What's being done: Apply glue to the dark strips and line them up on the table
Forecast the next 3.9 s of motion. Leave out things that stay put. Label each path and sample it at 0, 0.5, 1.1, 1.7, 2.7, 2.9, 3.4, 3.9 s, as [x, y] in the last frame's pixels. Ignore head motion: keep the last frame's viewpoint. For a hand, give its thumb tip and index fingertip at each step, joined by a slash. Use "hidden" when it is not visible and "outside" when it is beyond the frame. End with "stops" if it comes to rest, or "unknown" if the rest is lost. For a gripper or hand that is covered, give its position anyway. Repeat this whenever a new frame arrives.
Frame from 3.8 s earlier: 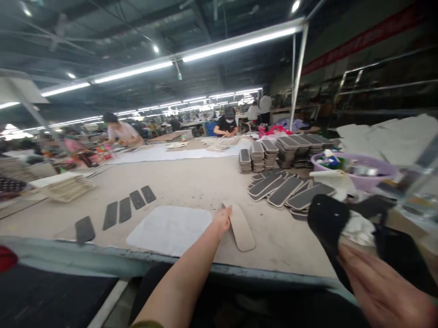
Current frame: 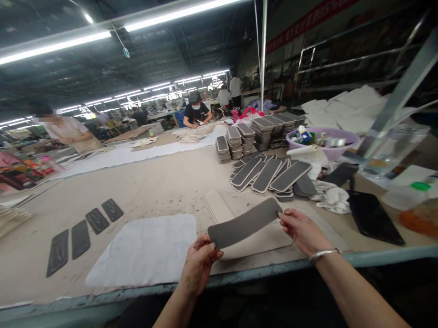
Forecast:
dark strip: [246, 224] [250, 238] [253, 242] [254, 242] [251, 242] stops
left hand: [215, 244]/[212, 241] [219, 244]/[218, 249] [217, 253]/[218, 260] [218, 253]/[217, 260] [217, 252]/[215, 261] [217, 252]/[215, 261] [218, 254]/[221, 248] [219, 252]/[222, 255]
right hand: [277, 214]/[284, 214] [285, 231]/[286, 236] [290, 237]/[295, 249] [290, 236]/[296, 248] [289, 237]/[293, 246] [289, 237]/[293, 246] [290, 233]/[298, 238] [238, 267]/[235, 236]

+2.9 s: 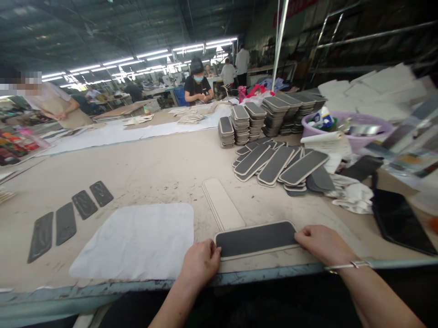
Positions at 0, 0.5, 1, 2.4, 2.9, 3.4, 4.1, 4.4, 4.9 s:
dark strip: [255, 240] [259, 239] [256, 238] [241, 250] [234, 257] [289, 183] [280, 187] [281, 182] [279, 183]
beige backing panel: [255, 241] [255, 241] [255, 241] [241, 252] [235, 258] [290, 184] [280, 188] [281, 184] [280, 184]
left hand: [216, 248]/[214, 256] [218, 251]/[221, 244] [219, 249]/[222, 251] [196, 225]/[196, 223] [187, 224]/[191, 226] [214, 233]/[214, 228] [230, 251]/[234, 243] [234, 255]/[236, 244] [235, 255]/[232, 247]
right hand: [298, 236]/[302, 246] [298, 231]/[307, 237] [239, 266]/[238, 232] unknown

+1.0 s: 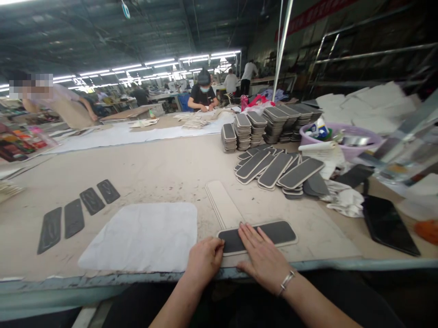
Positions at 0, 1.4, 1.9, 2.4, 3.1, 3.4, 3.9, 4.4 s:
dark strip: [257, 237] [243, 245] [237, 251] [288, 187] [280, 191] [281, 187] stops
beige backing panel: [257, 239] [243, 247] [238, 252] [289, 188] [280, 192] [281, 188] [279, 188] [278, 189]
left hand: [222, 246]/[224, 249] [202, 222]/[201, 221] [195, 220]/[197, 222] [218, 230]/[217, 226] [232, 247]/[236, 240] [236, 251]/[238, 241] [237, 252]/[234, 245] [243, 258]/[238, 237]

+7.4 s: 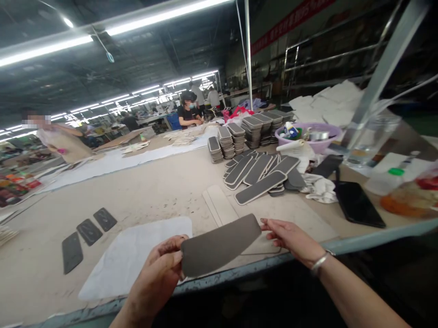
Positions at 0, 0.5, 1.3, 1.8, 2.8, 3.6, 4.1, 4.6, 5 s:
dark strip: [221, 246] [237, 238] [248, 246] [251, 247] [254, 249] [248, 247] [249, 246] [253, 244] [251, 243]
left hand: [183, 255]/[186, 254] [197, 235]/[192, 241] [206, 241]/[204, 246] [207, 245]/[204, 246] [207, 258]/[210, 256] stops
right hand: [264, 221]/[258, 226] [271, 229]/[275, 238] [271, 235]/[282, 248] [273, 236]/[280, 248] [276, 237]/[285, 241] [276, 234]/[281, 244] [274, 235]/[282, 245] [286, 219]/[288, 220] [223, 276]/[223, 245]

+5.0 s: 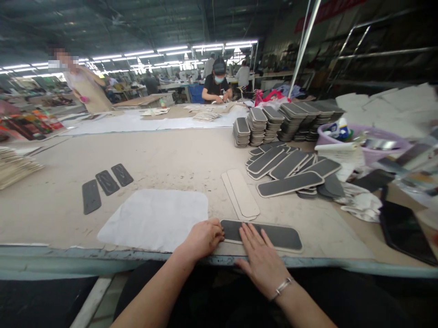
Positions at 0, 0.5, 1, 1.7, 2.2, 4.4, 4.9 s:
dark strip: [261, 235] [257, 234] [261, 235] [258, 238] [288, 170] hidden hidden
beige backing panel: [261, 237] [261, 237] [261, 237] [258, 241] [288, 171] hidden hidden
left hand: [222, 237]/[223, 240] [215, 228]/[215, 226] [265, 258]/[253, 225] [231, 249]/[227, 223] [229, 239]/[218, 215] [91, 215]/[95, 216] [88, 210]/[88, 210]
right hand: [236, 259]/[240, 231] [274, 247]/[286, 227] [275, 248]/[287, 227] [281, 242]/[281, 224] [303, 176]/[311, 176] unknown

